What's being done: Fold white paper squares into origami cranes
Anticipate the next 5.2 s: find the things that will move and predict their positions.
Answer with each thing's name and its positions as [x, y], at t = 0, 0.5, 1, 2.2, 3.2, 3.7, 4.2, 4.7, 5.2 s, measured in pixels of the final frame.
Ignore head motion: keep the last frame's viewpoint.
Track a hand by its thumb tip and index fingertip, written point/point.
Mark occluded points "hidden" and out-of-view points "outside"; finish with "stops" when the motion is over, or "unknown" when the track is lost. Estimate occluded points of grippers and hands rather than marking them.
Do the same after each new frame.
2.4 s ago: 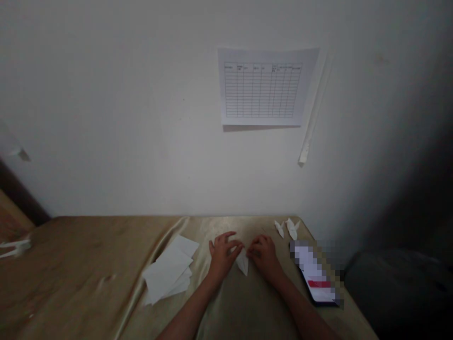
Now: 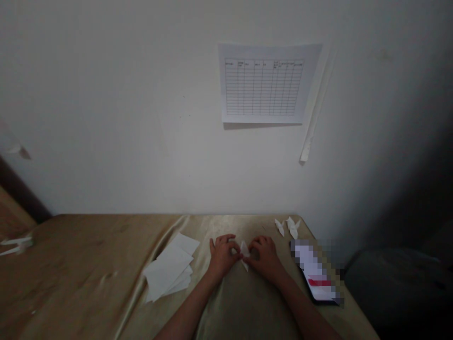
right hand: [245, 258]/[248, 252] [245, 260]/[249, 251] [248, 253]/[249, 252] [249, 246]/[249, 248] [248, 247]/[248, 250] [247, 247]/[247, 249] [249, 246]/[249, 247] [249, 253]/[249, 254] [249, 251]/[249, 251]

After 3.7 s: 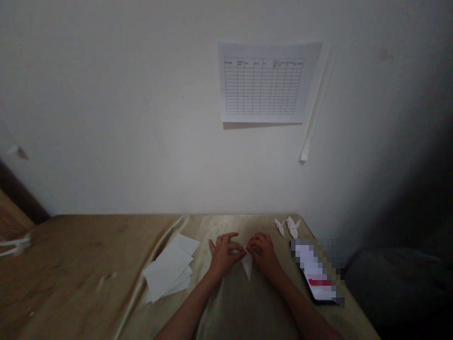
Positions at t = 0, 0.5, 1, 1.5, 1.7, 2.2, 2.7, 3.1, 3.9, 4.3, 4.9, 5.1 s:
left hand: [245, 254]/[244, 253] [245, 254]/[244, 254] [241, 253]/[242, 252] [239, 255]/[240, 249] [239, 255]/[240, 249] [240, 258]/[242, 256] [240, 259]/[241, 256] [242, 266]/[242, 257] [241, 267]/[241, 257] [242, 271]/[242, 256] [243, 274]/[242, 256] [244, 277]/[242, 256]
right hand: [247, 247]/[247, 249] [249, 246]/[249, 246] [249, 253]/[249, 254] [249, 251]/[249, 250] [249, 252]/[249, 250] [250, 252]/[250, 249] [248, 255]/[246, 252] [249, 259]/[246, 252] [250, 264]/[246, 253] [249, 271]/[247, 253] [252, 270]/[247, 254] [253, 265]/[247, 254]

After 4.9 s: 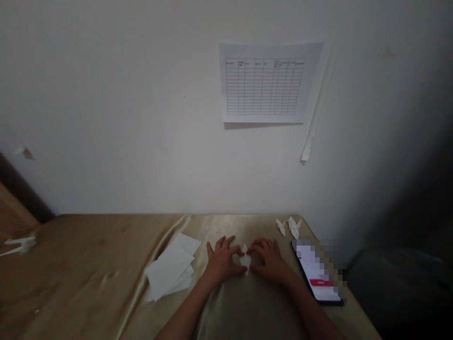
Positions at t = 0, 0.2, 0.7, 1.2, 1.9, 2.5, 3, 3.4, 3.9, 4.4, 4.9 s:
left hand: [244, 274]/[243, 256] [245, 277]/[243, 255] [246, 284]/[243, 255] [241, 259]/[243, 255] [242, 271]/[243, 254] [244, 281]/[244, 252] [243, 268]/[245, 252] [242, 261]/[242, 256] [242, 263]/[245, 252] [241, 263]/[245, 247] [241, 263]/[244, 243]
right hand: [253, 270]/[247, 254] [254, 265]/[248, 253] [252, 259]/[248, 253] [252, 255]/[248, 253] [249, 264]/[248, 253] [249, 273]/[248, 253] [252, 257]/[249, 253] [251, 257]/[250, 255] [251, 257]/[248, 253] [252, 259]/[246, 248] [252, 258]/[246, 244]

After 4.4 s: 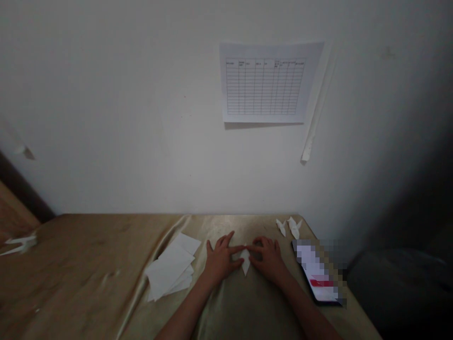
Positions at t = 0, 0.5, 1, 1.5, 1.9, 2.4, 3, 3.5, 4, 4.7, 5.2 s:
left hand: [241, 263]/[245, 248] [241, 264]/[245, 243] [239, 261]/[240, 255] stops
right hand: [252, 259]/[246, 248] [253, 259]/[246, 244] [257, 263]/[243, 255] [250, 261]/[249, 255] [250, 261]/[247, 261] [250, 258]/[247, 260] [250, 255]/[248, 257] [250, 256]/[249, 257] [250, 254]/[249, 255] stops

